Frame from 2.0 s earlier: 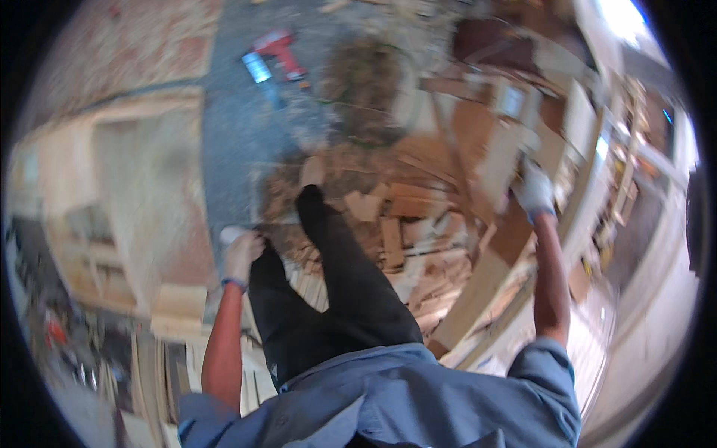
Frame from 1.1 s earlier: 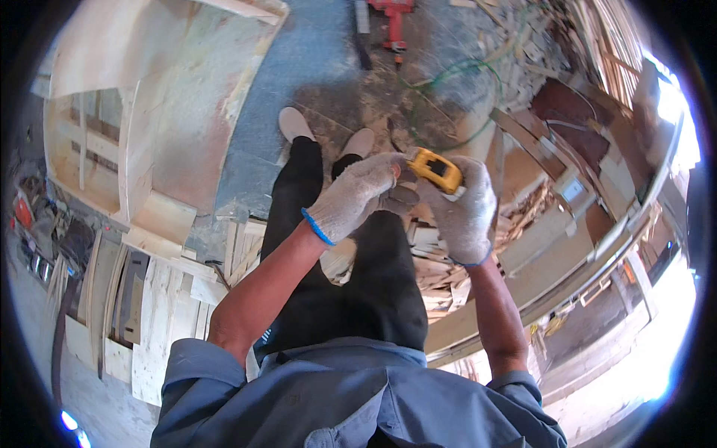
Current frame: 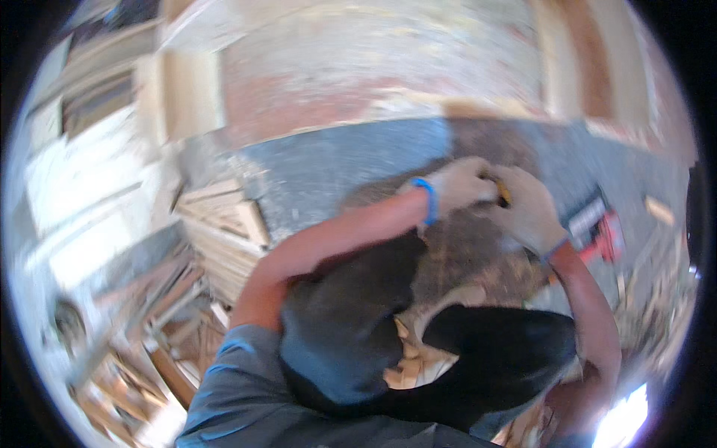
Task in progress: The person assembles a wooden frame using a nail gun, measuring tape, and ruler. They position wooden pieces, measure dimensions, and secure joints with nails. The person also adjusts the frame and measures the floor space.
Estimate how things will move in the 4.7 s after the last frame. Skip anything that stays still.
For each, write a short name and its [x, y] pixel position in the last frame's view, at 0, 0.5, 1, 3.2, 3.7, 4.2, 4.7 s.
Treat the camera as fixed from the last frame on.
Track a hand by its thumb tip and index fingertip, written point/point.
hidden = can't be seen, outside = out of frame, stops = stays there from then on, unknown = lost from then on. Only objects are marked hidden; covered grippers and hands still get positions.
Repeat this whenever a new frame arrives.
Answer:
yellow tape measure: [501, 192] [521, 152] [539, 155] [580, 143] [577, 131] stops
left hand: [498, 196]/[500, 192] [324, 134]/[329, 128] [369, 146]/[369, 141] [293, 107]/[300, 108] [286, 104]/[291, 102] stops
right hand: [484, 205]/[488, 174] [525, 150]/[517, 129] [535, 161]/[528, 147] [581, 152]/[579, 133] [573, 137]/[576, 128] [573, 133]/[573, 122] [573, 133]/[572, 121]

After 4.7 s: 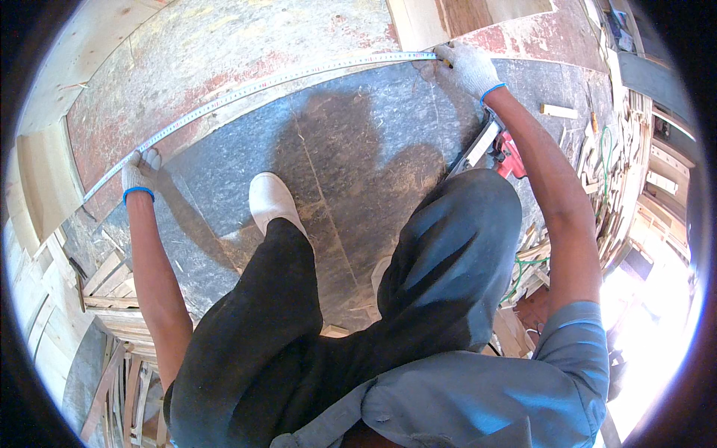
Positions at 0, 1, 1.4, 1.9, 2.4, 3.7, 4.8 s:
yellow tape measure: [444, 58] [445, 59] [443, 58] [443, 59] [441, 59] [385, 133] [455, 282]
left hand: [136, 151]/[139, 149] [137, 150]/[141, 147] [136, 151]/[140, 148] [136, 152]/[140, 148] [135, 152]/[140, 148] [280, 149]/[285, 151] [474, 74]/[455, 65]
right hand: [441, 64]/[437, 53] [442, 66]/[438, 54] [441, 64]/[438, 54] [439, 66]/[436, 53] [438, 66]/[435, 54] [390, 140]/[383, 122] [487, 273]/[487, 274]

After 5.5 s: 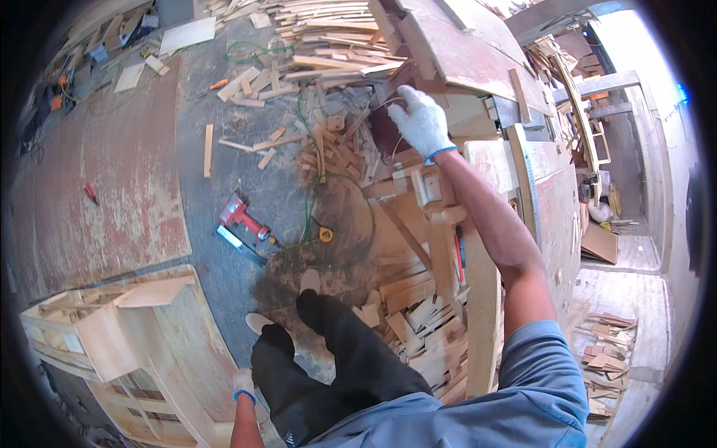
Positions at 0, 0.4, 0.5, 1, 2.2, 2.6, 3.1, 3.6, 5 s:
long wooden strip: [334, 64] [334, 64] [334, 64] [334, 64] [335, 26] [316, 17] [311, 33] [295, 20] [249, 54]
left hand: [246, 367]/[252, 371] [224, 296]/[230, 301] [231, 259]/[236, 263] [310, 98]/[307, 100] [310, 20]/[310, 18] [272, 17]/[274, 11] [256, 26]/[256, 29] [220, 6]/[217, 9] [107, 68]/[95, 72]
right hand: [395, 109]/[400, 99] [429, 59]/[435, 60] [427, 52]/[432, 51] [442, 65]/[444, 54] [451, 70]/[460, 67] [447, 70]/[459, 70] [446, 70]/[459, 70] [445, 73]/[456, 71] [435, 74]/[438, 60]

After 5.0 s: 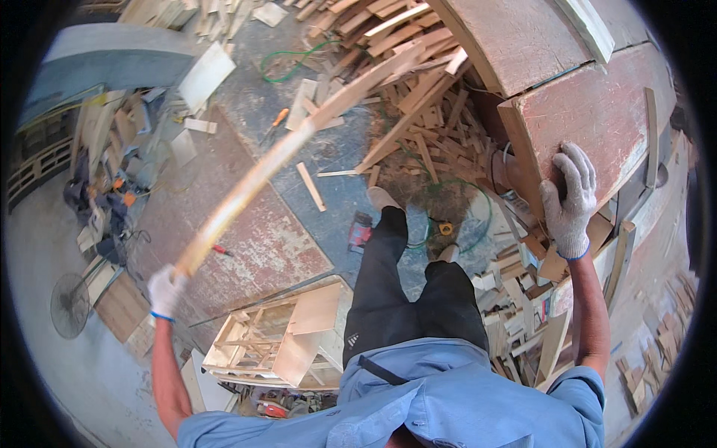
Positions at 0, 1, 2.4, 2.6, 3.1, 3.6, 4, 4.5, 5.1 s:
long wooden strip: [294, 140] [534, 298] [604, 302] [603, 301] [600, 301] [586, 312] [587, 303] stops
left hand: [186, 272]/[178, 276] [471, 329]/[492, 341] [611, 278]/[610, 267] [610, 281]/[605, 267] [604, 271]/[600, 267] [615, 266]/[606, 257] [618, 264]/[608, 253] [620, 269]/[614, 252] [617, 262]/[610, 250]
right hand: [550, 179]/[557, 157] [491, 325]/[488, 290] [598, 318]/[599, 318] [595, 323]/[593, 323] [590, 329]/[588, 328] [594, 331]/[587, 333] [595, 330]/[589, 331] [601, 321]/[595, 317] [598, 326]/[589, 328]

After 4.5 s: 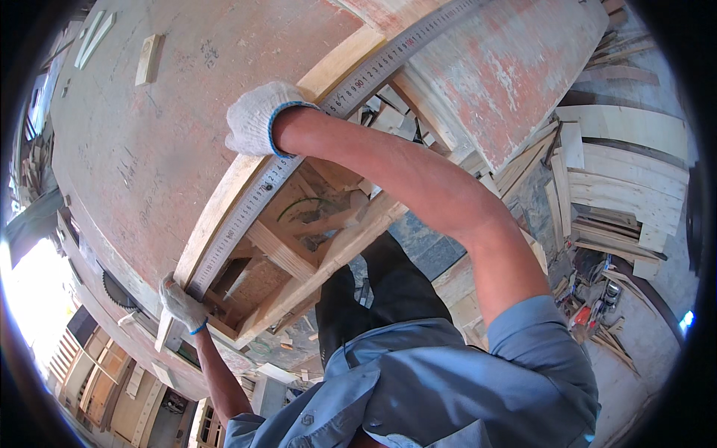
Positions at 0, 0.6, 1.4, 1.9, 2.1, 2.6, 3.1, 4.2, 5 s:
long wooden strip: [241, 174] [242, 178] [246, 183] [245, 181] [245, 181] [240, 190] [198, 251] [194, 216] [189, 232]
left hand: [166, 283]/[173, 276] [170, 281]/[177, 278] [165, 277]/[184, 285] [166, 279]/[181, 287] [167, 277]/[181, 287] [178, 282]/[184, 281] [172, 291]/[172, 286] [271, 323]/[264, 319] [173, 265]/[174, 266]
right hand: [230, 139]/[247, 132] [240, 145]/[273, 134] [254, 148]/[272, 148] [254, 149]/[272, 147] [255, 150]/[272, 145] [257, 143]/[269, 141] [278, 118]/[282, 105] [280, 93]/[285, 83] [288, 79]/[290, 69]

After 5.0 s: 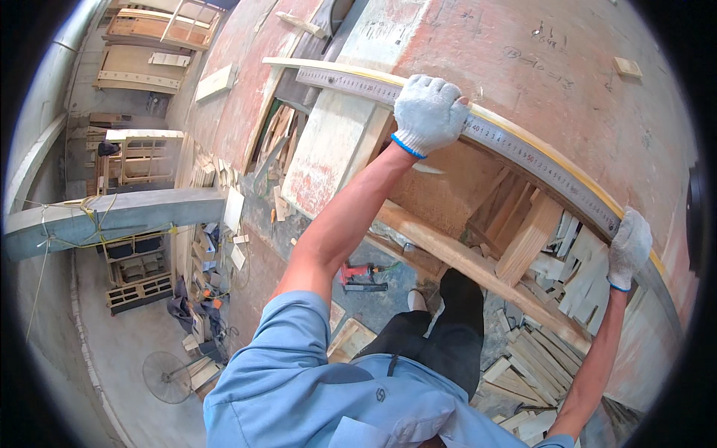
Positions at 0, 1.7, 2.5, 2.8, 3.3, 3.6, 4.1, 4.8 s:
long wooden strip: [493, 118] [496, 133] [360, 267] [345, 303] [358, 324] [358, 344] [359, 373] [376, 379]
left hand: [463, 99]/[457, 99] [495, 186]/[506, 181] [362, 284]/[374, 272] [343, 310]/[351, 299] [364, 319]/[367, 312] [364, 342]/[367, 334] [363, 370]/[364, 363] [389, 376]/[387, 371]
right hand: [630, 216]/[630, 211] [630, 256]/[636, 259] [500, 350]/[511, 340] [465, 342]/[470, 331] [435, 322]/[440, 314] [413, 333]/[415, 323] [376, 366]/[375, 359] [341, 360]/[343, 354]

